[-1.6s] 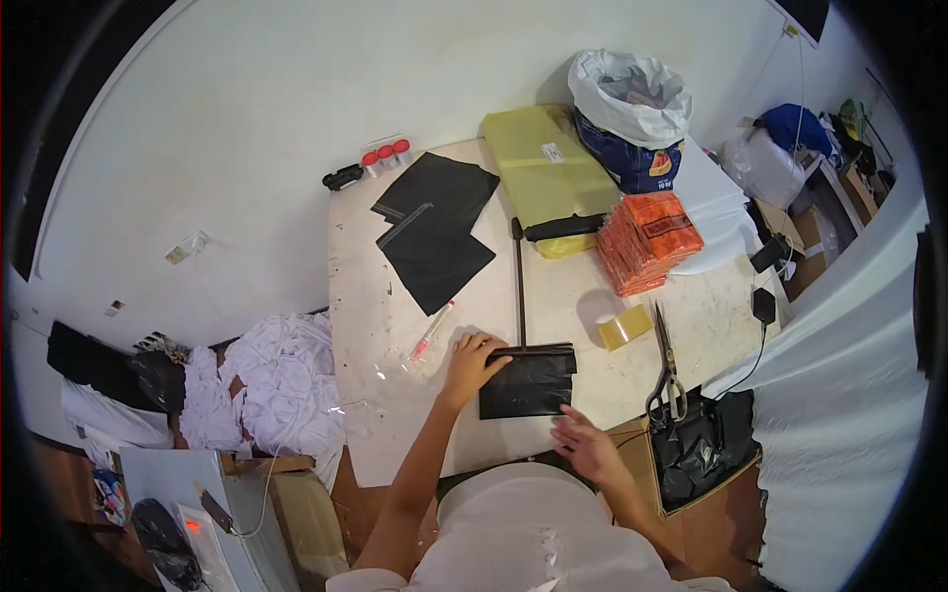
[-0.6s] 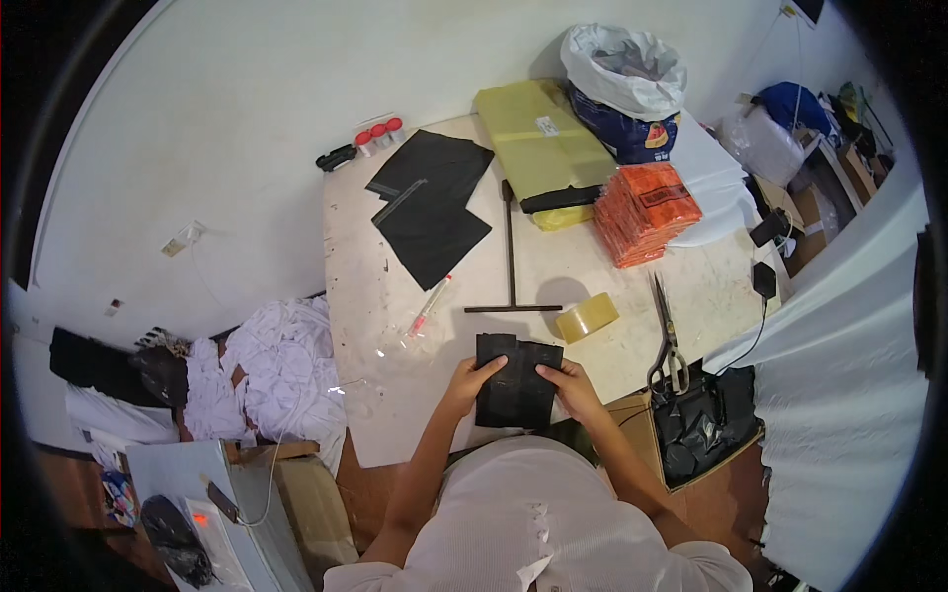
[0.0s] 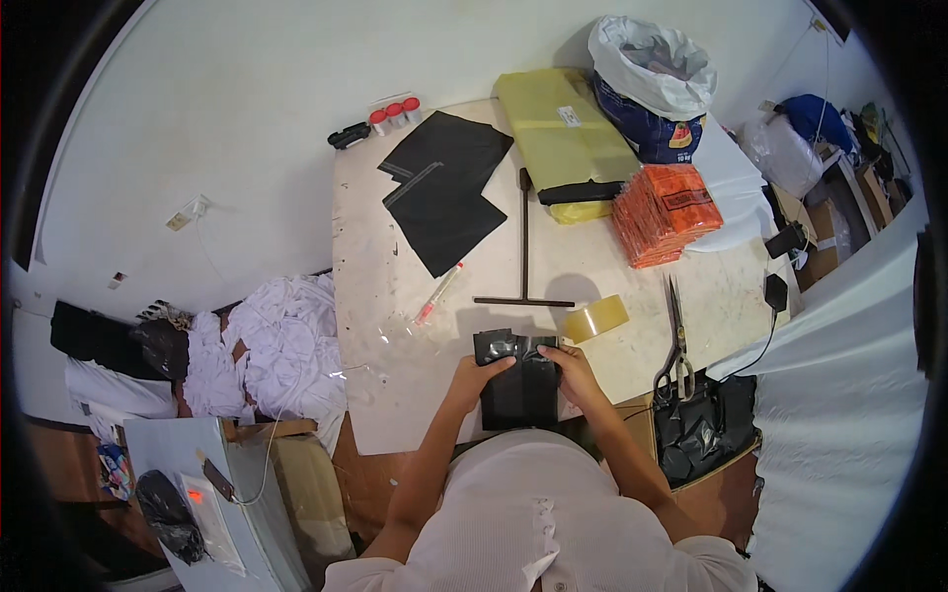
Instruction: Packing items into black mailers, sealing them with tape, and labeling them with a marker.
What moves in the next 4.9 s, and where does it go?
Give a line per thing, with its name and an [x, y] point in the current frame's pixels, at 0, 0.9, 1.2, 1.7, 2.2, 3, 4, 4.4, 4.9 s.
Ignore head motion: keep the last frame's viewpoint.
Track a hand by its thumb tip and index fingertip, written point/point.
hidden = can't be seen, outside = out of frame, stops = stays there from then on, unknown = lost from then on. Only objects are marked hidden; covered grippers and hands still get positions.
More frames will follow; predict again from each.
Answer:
folded black mailer package: [518, 380] [526, 386] [523, 386] [524, 399] [524, 397] [527, 400] [529, 399] [528, 398] [522, 381]
left hand: [509, 358]/[510, 360] [502, 362]/[505, 366] [497, 364]/[502, 368] [481, 374]/[503, 363] [478, 378]/[498, 374] [540, 378]/[518, 376] [496, 372]/[504, 368] [497, 372]/[500, 362] [478, 356]/[482, 346]
right hand: [542, 352]/[535, 350] [557, 363]/[551, 366] [559, 365]/[550, 364] [566, 371]/[554, 360] [564, 372]/[552, 370] [570, 358]/[556, 365] [565, 377]/[560, 379] [562, 374]/[559, 380] [558, 356]/[552, 359]

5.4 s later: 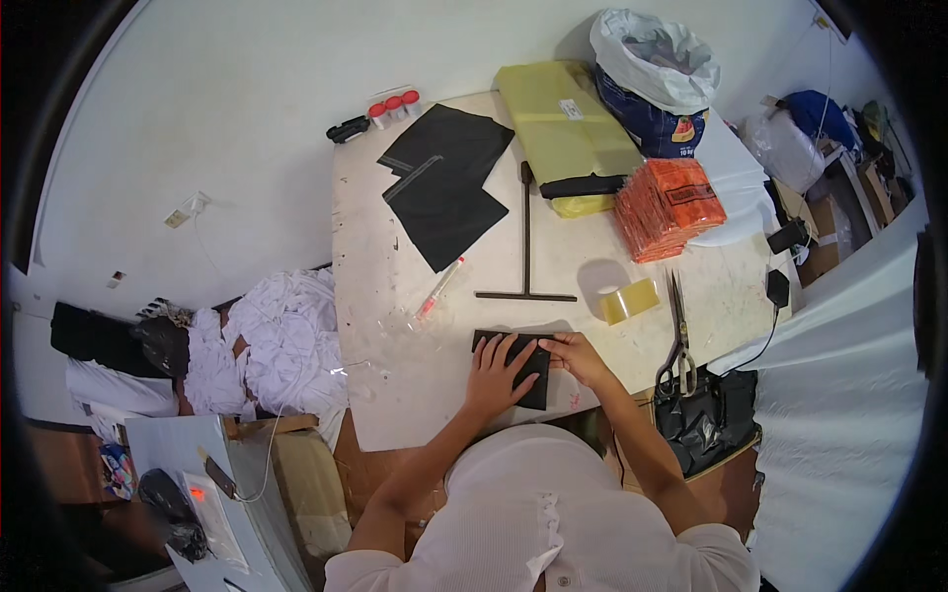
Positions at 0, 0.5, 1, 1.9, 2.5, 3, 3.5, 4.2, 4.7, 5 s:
T-shaped metal wrench: [527, 246] [531, 243] [529, 262] [546, 271] stops
roll of yellowish packing tape: [628, 302] [628, 302] [628, 302] [618, 315] [619, 346] [622, 369] [621, 395] [620, 405] stops
left hand: [534, 374]/[533, 344] [538, 370]/[541, 345] [546, 362]/[546, 341] [580, 315]/[580, 283] [589, 362]/[602, 344] [603, 353]/[607, 344] [614, 360]/[623, 320] [612, 378]/[627, 346] [615, 367]/[626, 341] [604, 366]/[613, 348]
right hand: [545, 339]/[538, 341] [524, 280]/[539, 281] [526, 307]/[540, 309] [589, 332]/[592, 318] [577, 372]/[578, 354] [588, 388]/[587, 373] [590, 415]/[586, 397] [604, 403]/[606, 394] [624, 380]/[624, 374] [627, 378]/[626, 373]

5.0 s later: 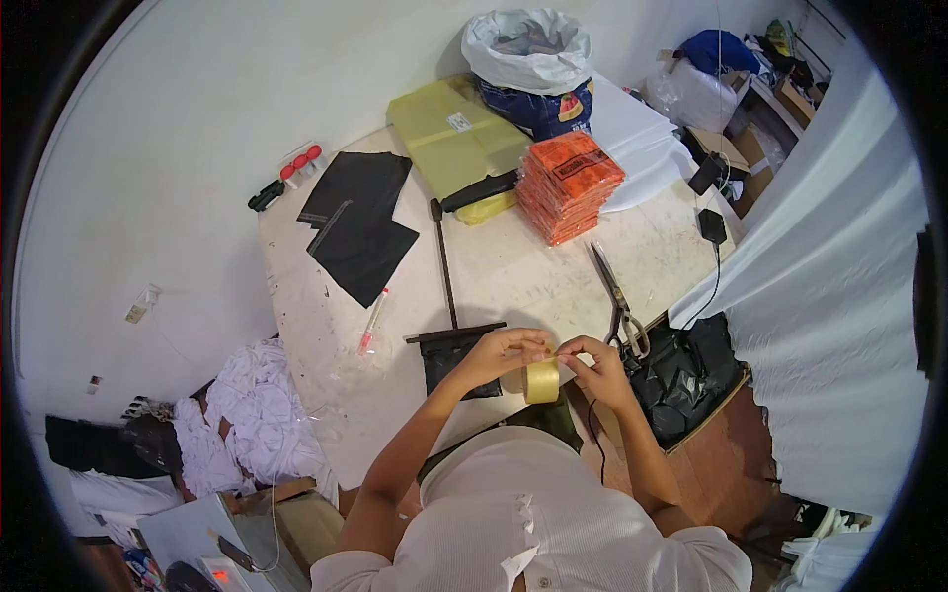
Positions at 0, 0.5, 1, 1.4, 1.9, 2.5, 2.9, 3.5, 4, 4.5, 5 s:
roll of yellowish packing tape: [541, 380] [542, 374] [532, 361] [545, 337] [536, 327] stops
large metal scissors: [621, 305] [621, 305] [621, 305] [621, 305] [624, 313] [639, 333] [629, 317] [612, 311] [608, 310] [610, 305] [598, 302]
strip of clear tape: hidden hidden [521, 298] [541, 293] [550, 288] [548, 276] [546, 271] [546, 271] [547, 268] [517, 195] [507, 264]
left hand: [537, 351]/[544, 333] [540, 344]/[543, 321] [505, 260]/[489, 239] [542, 272]/[539, 242] [552, 264]/[553, 227] [554, 248]/[559, 218] [555, 243]/[560, 216] [558, 242]/[564, 216] [556, 241]/[562, 216] [489, 192]/[492, 174] [441, 233]/[479, 224]
right hand: [565, 357]/[563, 352] [565, 348]/[561, 349] [532, 387]/[530, 370] [572, 372]/[574, 346] [622, 354]/[643, 326] [669, 388]/[678, 353] [658, 369]/[667, 332] [645, 357]/[648, 323] [639, 351]/[642, 324] [637, 348]/[639, 325] [613, 336]/[615, 315]

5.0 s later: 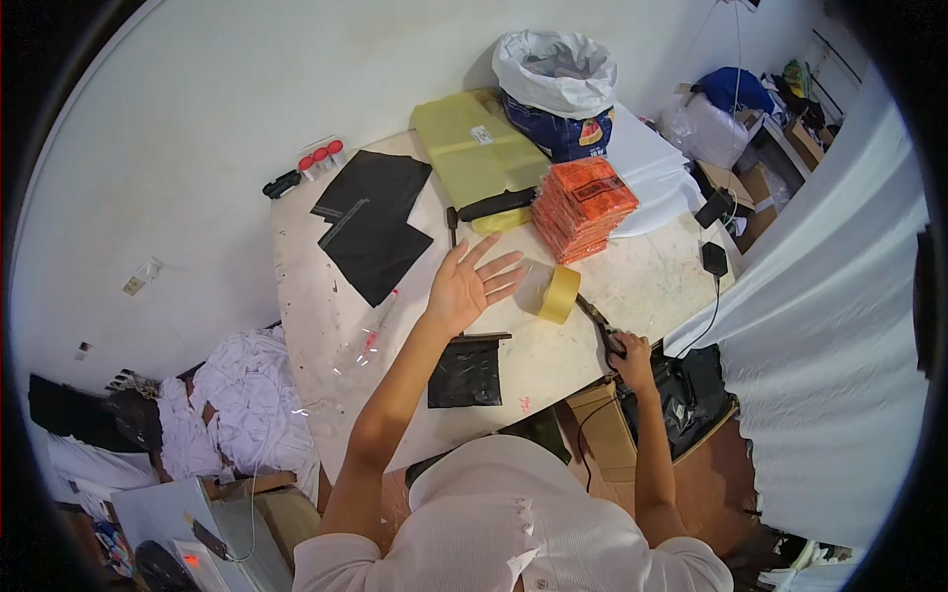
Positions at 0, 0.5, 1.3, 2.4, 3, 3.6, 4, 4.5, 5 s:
strip of clear tape: [521, 277] [508, 361] [473, 380] [467, 358] [465, 356] [465, 358] [464, 361] hidden hidden
left hand: [462, 240]/[498, 235] [482, 372]/[518, 323] [439, 391]/[450, 382] [439, 352]/[428, 333] [439, 348]/[434, 346] [440, 353]/[444, 348] [433, 366]/[429, 349] [478, 381]/[468, 352] [478, 382]/[469, 355]
right hand: [612, 357]/[615, 337] [529, 339]/[505, 342] [504, 364]/[501, 364] [495, 355]/[502, 335] [498, 347]/[496, 338] [496, 351]/[485, 345] [501, 361]/[497, 350] [480, 388]/[476, 355] [482, 389]/[481, 355]

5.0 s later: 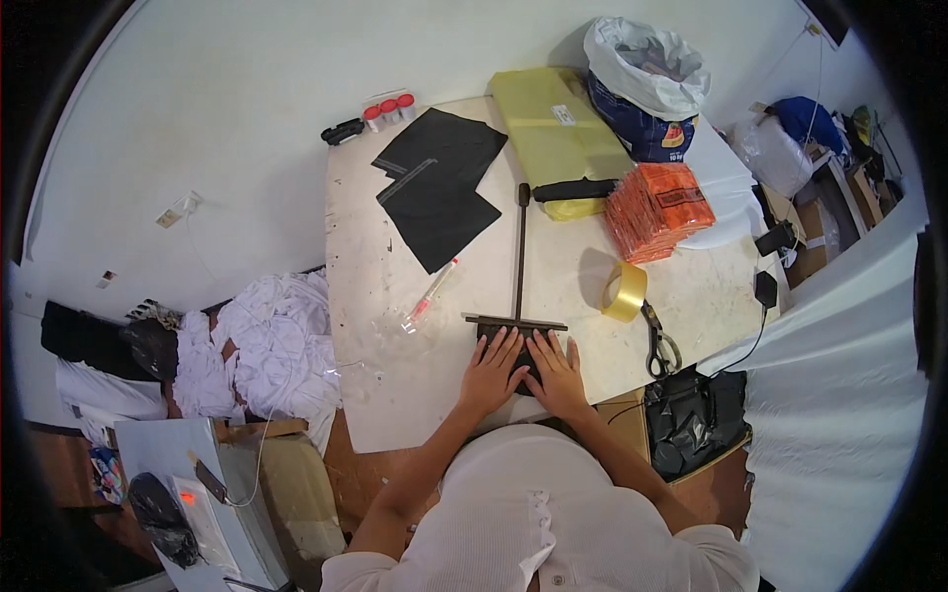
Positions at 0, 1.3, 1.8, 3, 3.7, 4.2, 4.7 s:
T-shaped metal wrench: [520, 271] [523, 240] [525, 229] stops
white and red marker: [432, 292] [432, 292] [432, 292] [542, 335] [668, 380] [677, 347] [562, 365]
left hand: [524, 368]/[520, 338] [493, 370]/[485, 368] [509, 366]/[499, 374] [532, 346]/[529, 360] [614, 403]/[584, 441] [478, 379]/[461, 390] [494, 374]/[476, 377]
right hand: [526, 375]/[532, 341] [525, 282]/[537, 278] [475, 271]/[466, 255] [544, 291]/[547, 302] [667, 343]/[650, 388] [699, 335]/[666, 339] [549, 361]/[555, 344]

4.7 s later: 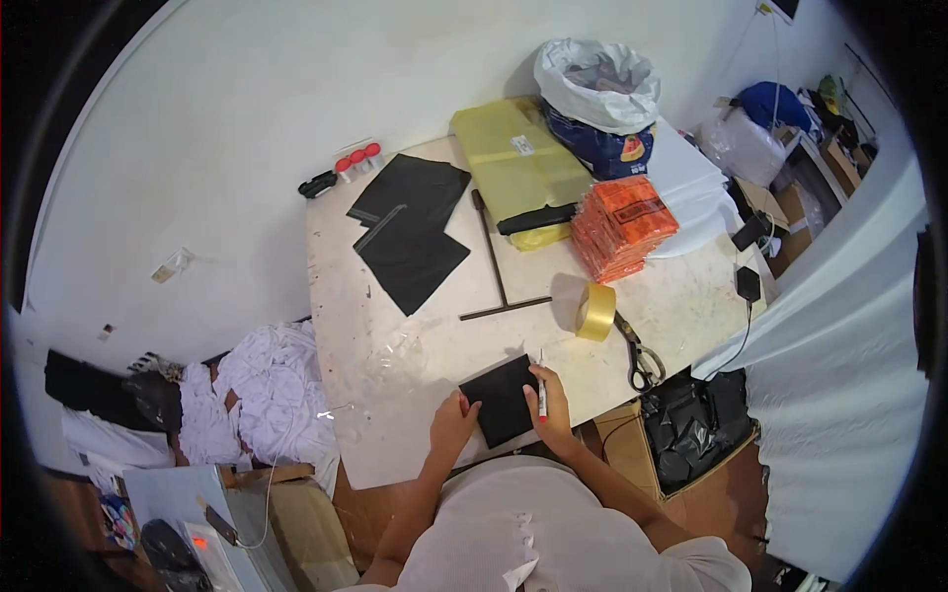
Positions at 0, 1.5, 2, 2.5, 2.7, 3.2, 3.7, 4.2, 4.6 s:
white and red marker: [542, 389] [551, 380] [552, 371] [528, 385] [533, 387] [531, 390] [532, 384] [541, 385] [544, 387]
left hand: [479, 404]/[462, 409] [484, 398]/[463, 405] [473, 386]/[461, 399] stops
right hand: [529, 387]/[533, 370] [532, 373]/[524, 371] [531, 370]/[529, 368] [514, 387]/[519, 385] [512, 392]/[519, 391] [514, 394]/[522, 393] [518, 387]/[526, 385] [526, 386]/[533, 384] [530, 384]/[536, 385]

